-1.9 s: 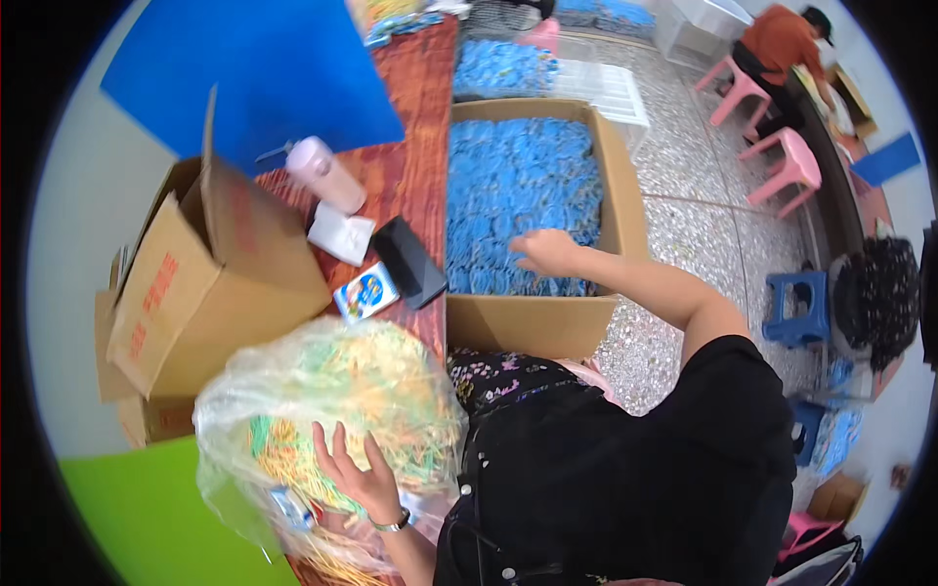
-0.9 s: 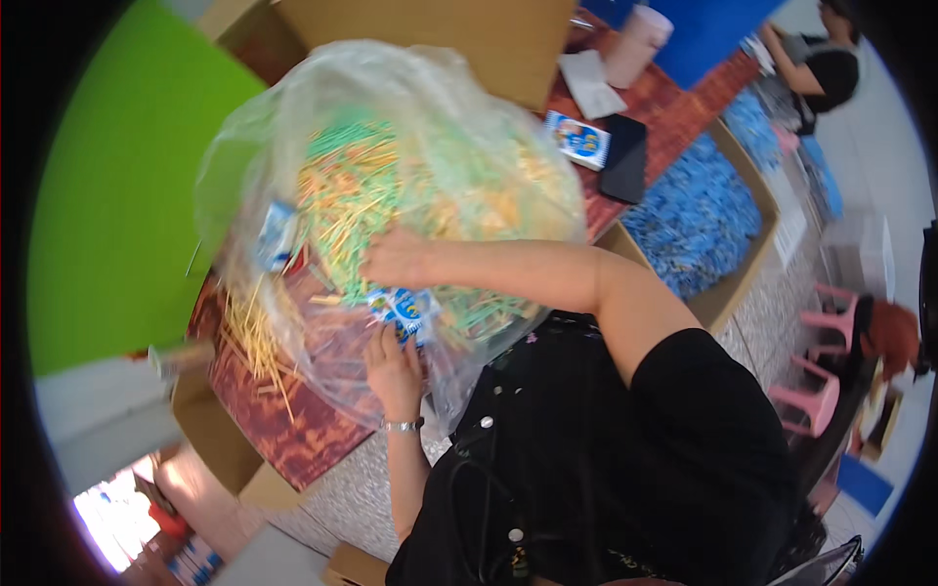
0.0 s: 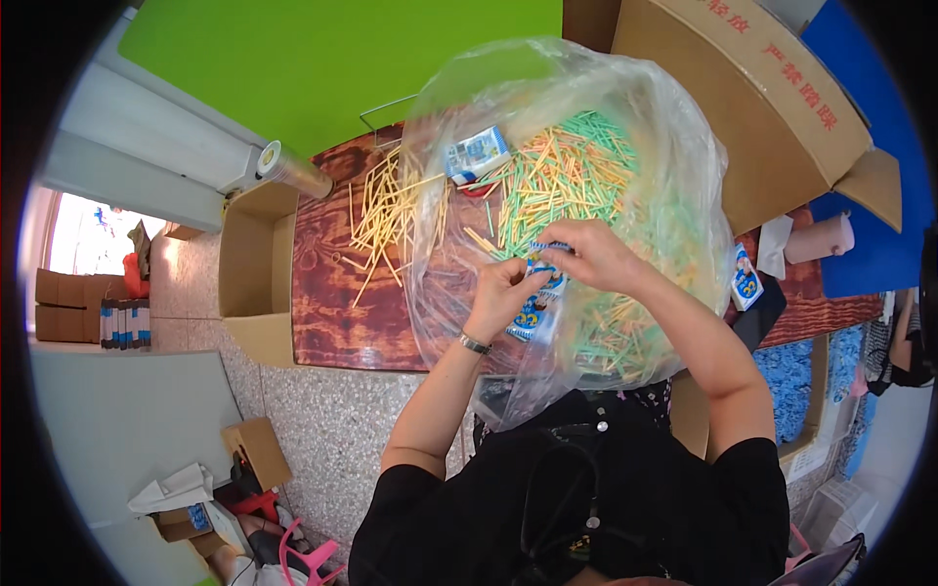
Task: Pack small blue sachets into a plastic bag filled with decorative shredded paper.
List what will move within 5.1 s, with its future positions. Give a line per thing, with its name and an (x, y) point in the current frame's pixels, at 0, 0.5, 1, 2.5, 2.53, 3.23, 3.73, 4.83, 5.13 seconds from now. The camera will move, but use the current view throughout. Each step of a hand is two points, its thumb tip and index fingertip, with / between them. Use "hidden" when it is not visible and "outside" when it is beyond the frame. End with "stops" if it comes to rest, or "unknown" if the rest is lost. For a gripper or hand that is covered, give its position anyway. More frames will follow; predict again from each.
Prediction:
blue and white sachet: (544, 271) (545, 253) (525, 253) (559, 177) (565, 178) (526, 245) (501, 247) (512, 236) (503, 238)
bunch of green and orange sticks: hidden hidden hidden (604, 191) (604, 192) (550, 166) (525, 182) (510, 209) (506, 217)
left hand: (544, 275)/(541, 283) (545, 269)/(540, 261) (530, 270)/(529, 258) (569, 186)/(570, 169) (574, 189)/(575, 174) (527, 239)/(533, 224) (500, 258)/(489, 250) (505, 249)/(498, 236) (518, 242)/(502, 226)
right hand: (547, 257)/(546, 247) (602, 123)/(601, 120) (559, 119)/(561, 108) (599, 199)/(596, 204) (595, 199)/(591, 205) (534, 169)/(531, 183) (522, 187)/(527, 196) (543, 215)/(549, 214) (531, 214)/(535, 195)

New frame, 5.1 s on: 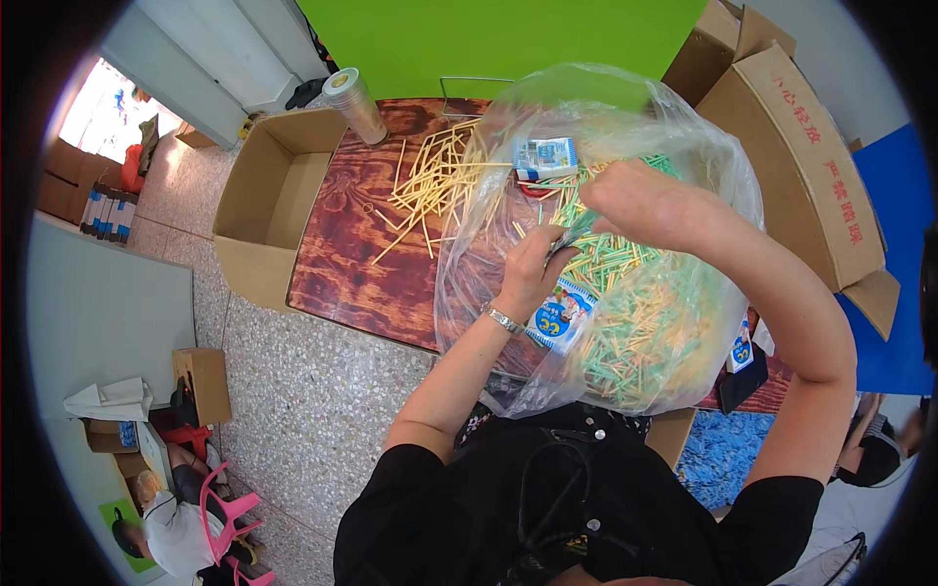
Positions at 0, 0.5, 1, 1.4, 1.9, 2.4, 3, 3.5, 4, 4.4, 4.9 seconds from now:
blue and white sachet: (563, 242) (546, 233) (558, 268) (533, 259) (562, 256) (550, 219) (538, 178) stops
blue and white sachet: (560, 315) (560, 315) (560, 315) (560, 315) (560, 315) (560, 315) (560, 315) (563, 303) (594, 271) (589, 266) (584, 260)
bunch of green and orange sticks: (582, 224) (553, 228) hidden hidden hidden hidden hidden hidden hidden hidden hidden
left hand: (572, 251)/(564, 231) (552, 243)/(552, 221) (555, 276)/(562, 252) (538, 264)/(540, 248) (556, 266)/(560, 248) (553, 236)/(548, 212) (537, 207)/(544, 193) (553, 294)/(543, 281) (570, 278)/(564, 273) (578, 276)/(556, 275) (570, 276)/(558, 274)
right hand: (607, 229)/(614, 214) (601, 225)/(588, 201) (587, 268)/(579, 246) (588, 255)/(588, 250) (591, 243)/(586, 222) (573, 218)/(565, 198) (563, 282)/(565, 267) (586, 285)/(584, 274) (594, 260)/(600, 258) (619, 238)/(612, 226) (656, 186)/(657, 173)

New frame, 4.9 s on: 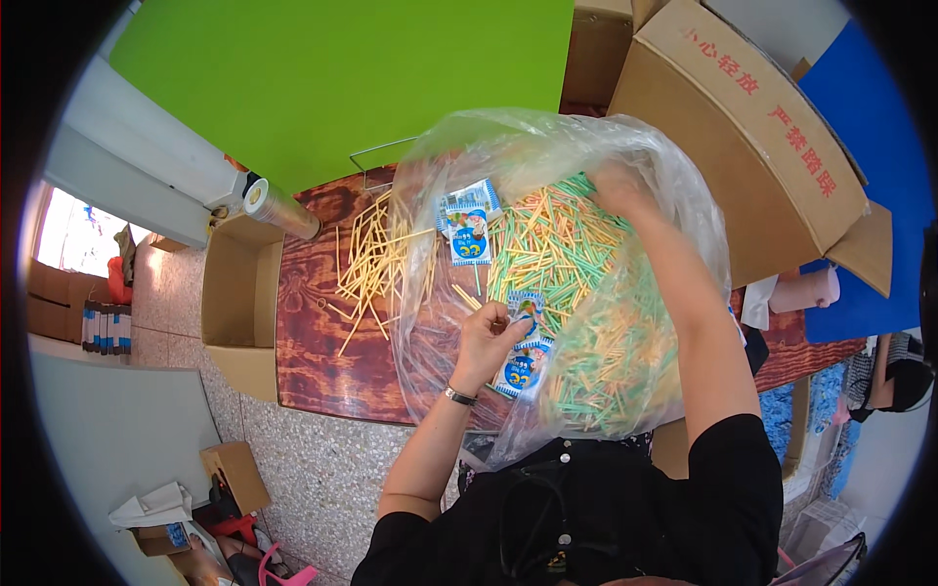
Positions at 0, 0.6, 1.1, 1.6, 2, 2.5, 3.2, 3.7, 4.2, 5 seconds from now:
blue and white sachet: (523, 312) (506, 316) (498, 328) (427, 328) (439, 328) (456, 329) (462, 293) (457, 229) (467, 246) (467, 246)
blue and white sachet: (520, 369) (520, 369) (520, 369) (520, 369) (520, 369) (520, 369) (520, 369) (520, 369) (524, 352) (528, 295)
bunch of green and orange sticks: hidden (599, 215) (534, 296) (476, 294) (478, 281) (474, 300) hidden hidden hidden hidden
left hand: (522, 323)/(509, 325) (513, 321)/(510, 313) (508, 319)/(509, 283) (437, 324)/(428, 327) (452, 328)/(438, 329) (467, 324)/(455, 318) (480, 298)/(469, 282) (469, 236)/(460, 235) (510, 327)/(505, 318) (531, 308)/(515, 309)
right hand: (597, 194)/(595, 180) (586, 200)/(580, 212) (522, 303)/(524, 312) (480, 280)/(479, 272) (481, 271)/(485, 263) (489, 315)/(485, 292) (507, 262)/(502, 234) (536, 335)/(540, 315) (552, 322)/(550, 318) (545, 277)/(532, 266)

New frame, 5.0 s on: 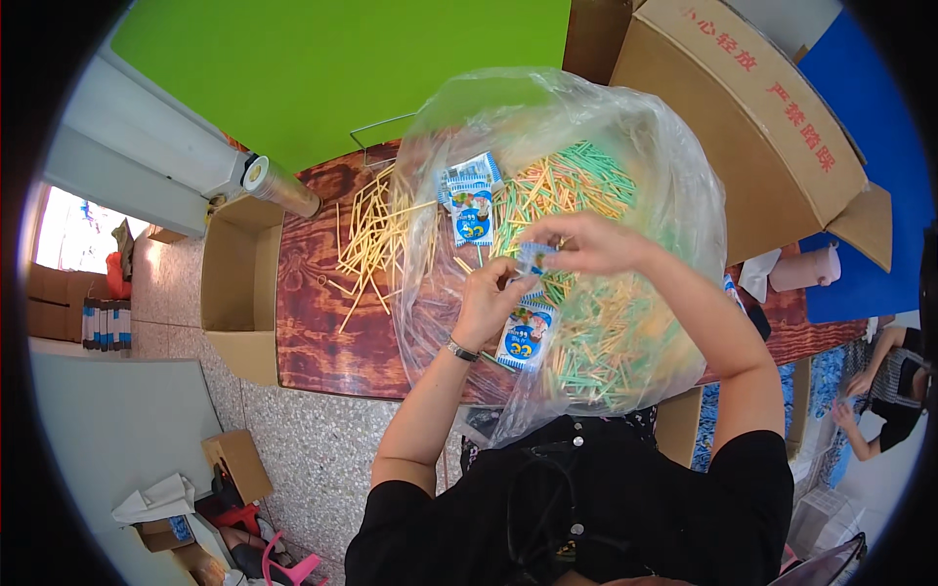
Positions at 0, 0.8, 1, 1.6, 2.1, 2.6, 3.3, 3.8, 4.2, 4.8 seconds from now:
blue and white sachet: (532, 264) (503, 263) (497, 266) (432, 266) (454, 285) (467, 275) (474, 242) (471, 210) (476, 224) (476, 224)
blue and white sachet: (523, 338) (523, 338) (523, 338) (523, 338) (523, 338) (523, 338) (523, 338) (523, 338) (526, 316) (533, 277)
bunch of green and orange sticks: hidden hidden (594, 166) (498, 244) (478, 254) (480, 260) hidden hidden hidden hidden
left hand: (535, 279)/(519, 280) (512, 281)/(508, 271) (507, 283)/(501, 275) (455, 275)/(448, 259) (453, 295)/(442, 285) (471, 283)/(457, 275) (485, 258)/(477, 243) (470, 219)/(463, 208) (519, 301)/(509, 285) (528, 289)/(513, 293)
right hand: (549, 247)/(536, 235) (600, 163)/(605, 161) (593, 162)/(592, 167) (505, 266)/(509, 264) (496, 257)/(494, 251) (496, 271)/(509, 256) (516, 225)/(522, 209) (540, 311)/(541, 293) (550, 290)/(548, 282) (546, 271)/(535, 258)

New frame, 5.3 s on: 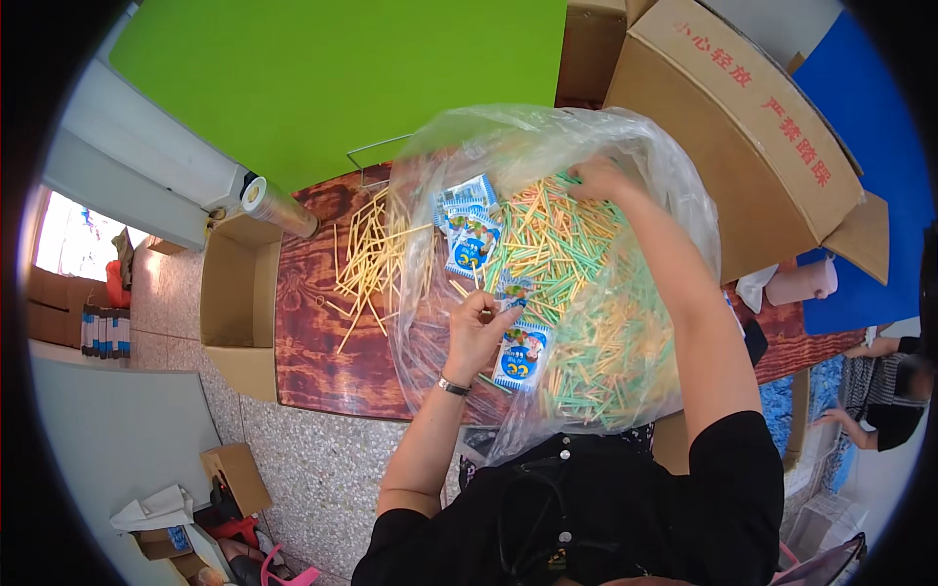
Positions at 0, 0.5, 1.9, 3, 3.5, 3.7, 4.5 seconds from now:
blue and white sachet: (511, 294) (498, 299) (392, 317) (447, 322) (449, 326) (454, 330) (452, 260)
bunch of green and orange sticks: hidden hidden (461, 294) (479, 289) (483, 288) (485, 288) hidden
left hand: (513, 311)/(499, 315) (503, 314)/(495, 314) (424, 305)/(417, 296) (472, 315)/(457, 307) (470, 316)/(458, 307) (472, 316)/(461, 305) (461, 267)/(462, 253)
right hand: (574, 183)/(574, 175) (576, 175)/(576, 170) (484, 301)/(485, 289) (498, 299)/(506, 278) (499, 300)/(512, 276) (511, 293)/(522, 276) (522, 275)/(521, 263)

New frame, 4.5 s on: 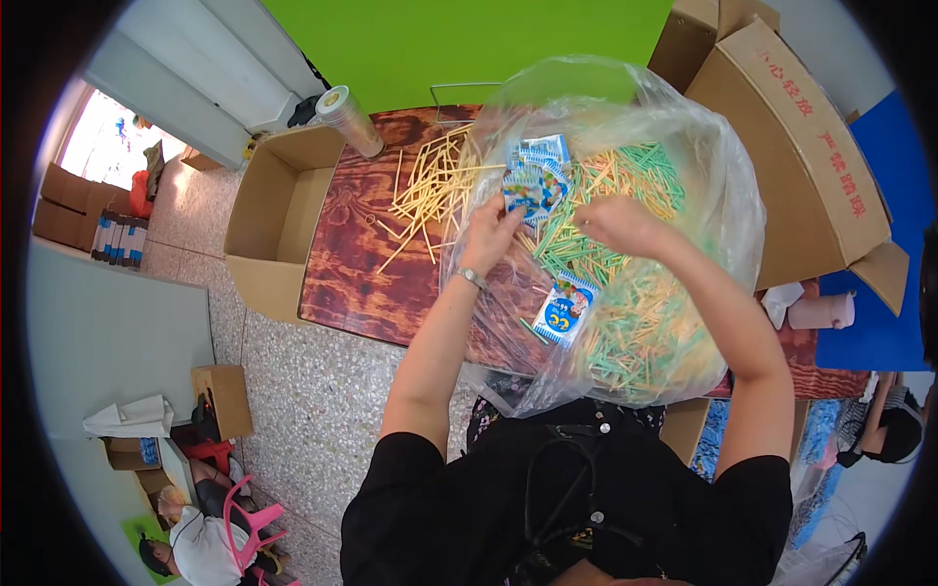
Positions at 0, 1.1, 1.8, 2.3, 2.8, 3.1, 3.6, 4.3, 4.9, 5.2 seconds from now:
blue and white sachet: (564, 309) (556, 248) (537, 216) (534, 215) (538, 210) (571, 227) (567, 260) stops
left hand: (526, 211)/(528, 198) (559, 251)/(562, 249) (533, 226)/(527, 216) (535, 226)/(534, 210) (538, 220)/(531, 209) (571, 245)/(567, 240) (562, 269)/(550, 267) (563, 273)/(562, 259) stops
right hand: (587, 227)/(586, 217) (572, 228)/(573, 220) (568, 179)/(568, 172) (549, 181)/(543, 172) (561, 173)/(554, 160) (574, 218)/(575, 203) (633, 196)/(628, 184) (643, 193)/(641, 178) (656, 156)/(656, 159) (657, 165)/(640, 167)

